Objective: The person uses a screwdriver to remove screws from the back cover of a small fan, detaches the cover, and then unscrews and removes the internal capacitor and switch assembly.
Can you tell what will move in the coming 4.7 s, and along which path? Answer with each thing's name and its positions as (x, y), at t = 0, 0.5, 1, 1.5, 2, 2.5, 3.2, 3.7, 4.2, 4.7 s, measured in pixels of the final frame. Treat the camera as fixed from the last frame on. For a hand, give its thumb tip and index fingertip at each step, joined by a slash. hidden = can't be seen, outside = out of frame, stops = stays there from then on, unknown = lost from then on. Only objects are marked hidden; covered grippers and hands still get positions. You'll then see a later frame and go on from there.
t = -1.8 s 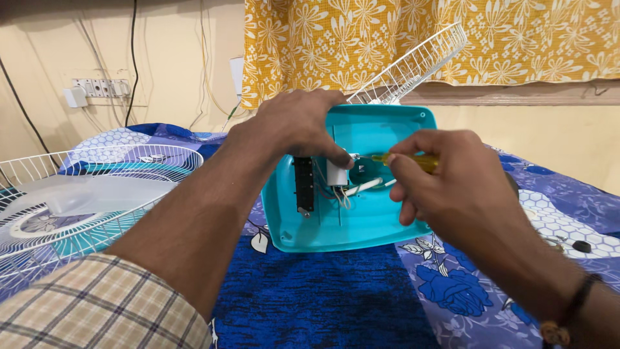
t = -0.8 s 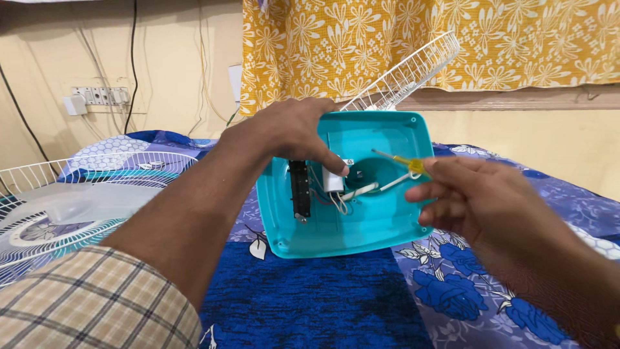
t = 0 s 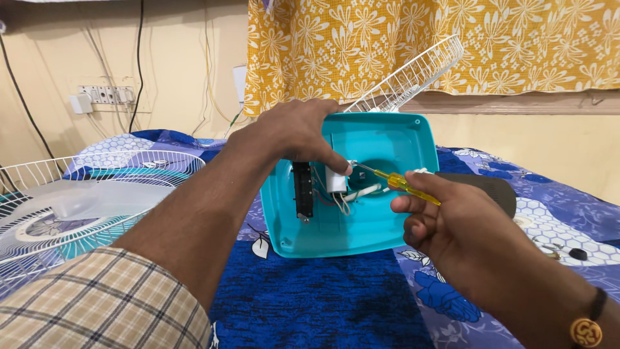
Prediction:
yellow screwdriver: (397, 181) (396, 178) (390, 163) (376, 164) (399, 176) (425, 166) (397, 185) (395, 180) (394, 170) (378, 161)
left hand: (340, 176)/(334, 113) (341, 177)/(334, 112) (338, 178)/(339, 114) (339, 178)/(337, 112) (338, 175)/(338, 111) (348, 175)/(334, 108) (346, 173)/(326, 115) (344, 174)/(327, 113) (336, 168)/(331, 114) (329, 156)/(332, 114)
right hand: (414, 177)/(408, 188) (413, 175)/(405, 185) (395, 161)/(392, 179) (390, 175)/(386, 174) (404, 193)/(398, 176) (447, 167)/(432, 181) (416, 178)/(394, 186) (417, 173)/(395, 187) (405, 150)/(396, 182) (381, 144)/(390, 152)

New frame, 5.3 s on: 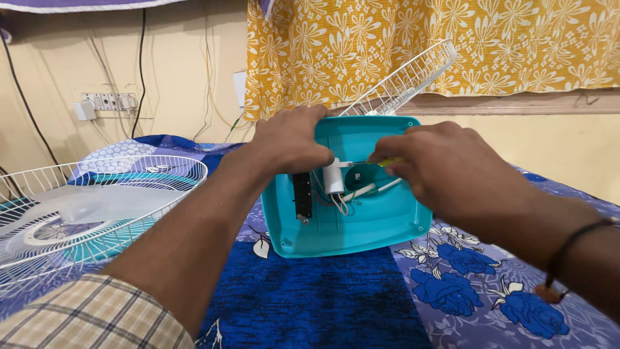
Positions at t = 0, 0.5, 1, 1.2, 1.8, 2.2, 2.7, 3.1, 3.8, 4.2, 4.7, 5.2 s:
yellow screwdriver: (386, 162) (402, 160) (391, 180) (390, 180) (378, 163) (379, 154) (409, 164) (410, 164) (392, 178) (387, 177) (391, 174) (383, 156)
left hand: (323, 160)/(327, 116) (324, 158)/(330, 114) (324, 159)/(326, 117) (324, 159)/(327, 116) (326, 158)/(329, 117) (325, 159)/(330, 115) (324, 156)/(328, 115) (330, 155)/(325, 117) (337, 164)/(325, 115) (338, 168)/(326, 116) stops
right hand: (383, 172)/(372, 162) (419, 158)/(402, 159) (404, 171)/(395, 191) (405, 176)/(405, 199) (382, 155)/(393, 161) (383, 162)/(377, 150) (413, 179)/(403, 162) (417, 176)/(410, 171) (407, 174)/(395, 194) (402, 171)/(394, 196) (405, 164)/(397, 195) (381, 152)/(392, 152)

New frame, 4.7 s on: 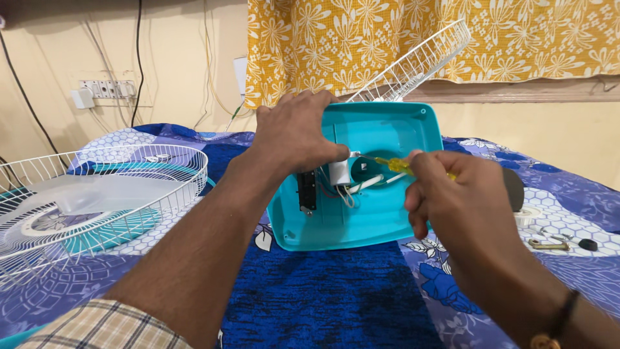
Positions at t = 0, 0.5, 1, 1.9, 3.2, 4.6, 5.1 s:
yellow screwdriver: (398, 166) (390, 146) (413, 157) (403, 170) (404, 169) (394, 162) (397, 147)
right hand: (414, 155)/(404, 188) (389, 143)/(400, 142) (414, 161)/(417, 152) (424, 163)/(405, 173) (404, 178)/(390, 173) (401, 155)/(408, 165) (385, 155)/(389, 145)

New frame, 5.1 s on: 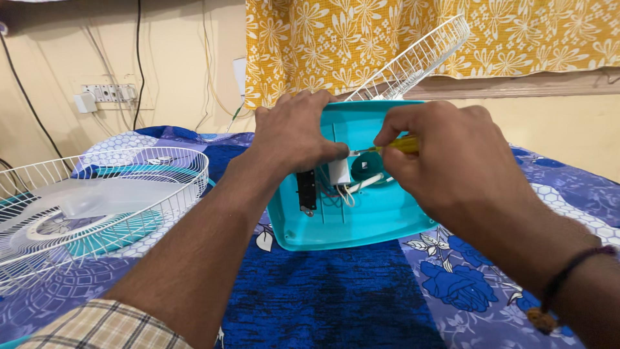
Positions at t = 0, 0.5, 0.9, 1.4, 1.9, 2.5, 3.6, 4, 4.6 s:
yellow screwdriver: (395, 145) (407, 156) (405, 170) (397, 174) (398, 171) (400, 160) (422, 154) (404, 173) (435, 174)
left hand: (343, 159)/(326, 104) (340, 157)/(326, 102) (343, 157)/(327, 104) (342, 150)/(326, 102) (342, 150)/(328, 103) (341, 151)/(327, 104) (341, 148)/(325, 103) (339, 150)/(325, 104) (344, 146)/(327, 97)
right hand: (384, 154)/(388, 144) (401, 165)/(396, 150) (422, 165)/(408, 181) (412, 167)/(404, 187) (411, 165)/(406, 185) (405, 157)/(414, 165) (427, 156)/(427, 156) (423, 160)/(412, 175) (447, 197)/(444, 193)

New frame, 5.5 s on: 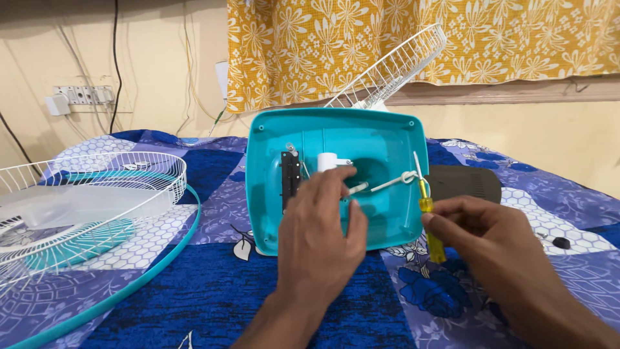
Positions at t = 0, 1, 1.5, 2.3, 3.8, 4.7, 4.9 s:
yellow screwdriver: (426, 207) (442, 240) stops
white cylindrical capacitor: (327, 163) (329, 172) stops
small silver screw: (349, 162) (349, 162) (349, 162) (341, 166) (372, 201) (400, 201) (398, 202)
left hand: (355, 204)/(351, 173) (330, 199)/(319, 189) (328, 197)/(313, 187) (330, 190)/(318, 173) (339, 195)/(309, 170) (399, 200)/(397, 195) (396, 197)/(391, 197)
right hand: (429, 221)/(430, 221) (461, 224)/(469, 225) (385, 190)/(388, 192) (345, 166)/(350, 180) (374, 203)/(381, 219) (403, 206)/(396, 203) (402, 211)/(392, 211)

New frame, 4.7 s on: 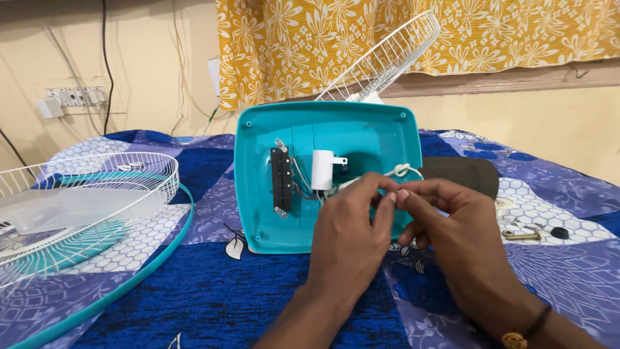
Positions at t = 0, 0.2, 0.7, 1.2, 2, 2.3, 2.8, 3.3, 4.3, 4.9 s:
yellow screwdriver: (442, 232) (442, 232) (442, 232) (442, 232) (442, 232) (442, 232) (442, 232) (442, 232) (481, 191) (452, 151)
small silver screw: (395, 193) (393, 194) (388, 195) (409, 198) (470, 224) (472, 224) (484, 207) (481, 205) hidden hidden
left hand: (395, 192)/(394, 187) (392, 189)/(387, 189) (382, 194)/(378, 193) (381, 202)/(379, 194) (381, 204)/(378, 187) (417, 189)/(417, 176) (424, 179)/(423, 169) (392, 174)/(392, 171) (263, 157)/(224, 117) (297, 137)/(273, 83)
right hand: (400, 198)/(394, 195) (400, 203)/(390, 204) (398, 206)/(391, 203) (421, 206)/(414, 209) (472, 223)/(476, 224) (474, 225)/(478, 225) (484, 207)/(489, 215) (479, 209)/(485, 222) (502, 197)/(504, 200) (475, 164)/(463, 153)

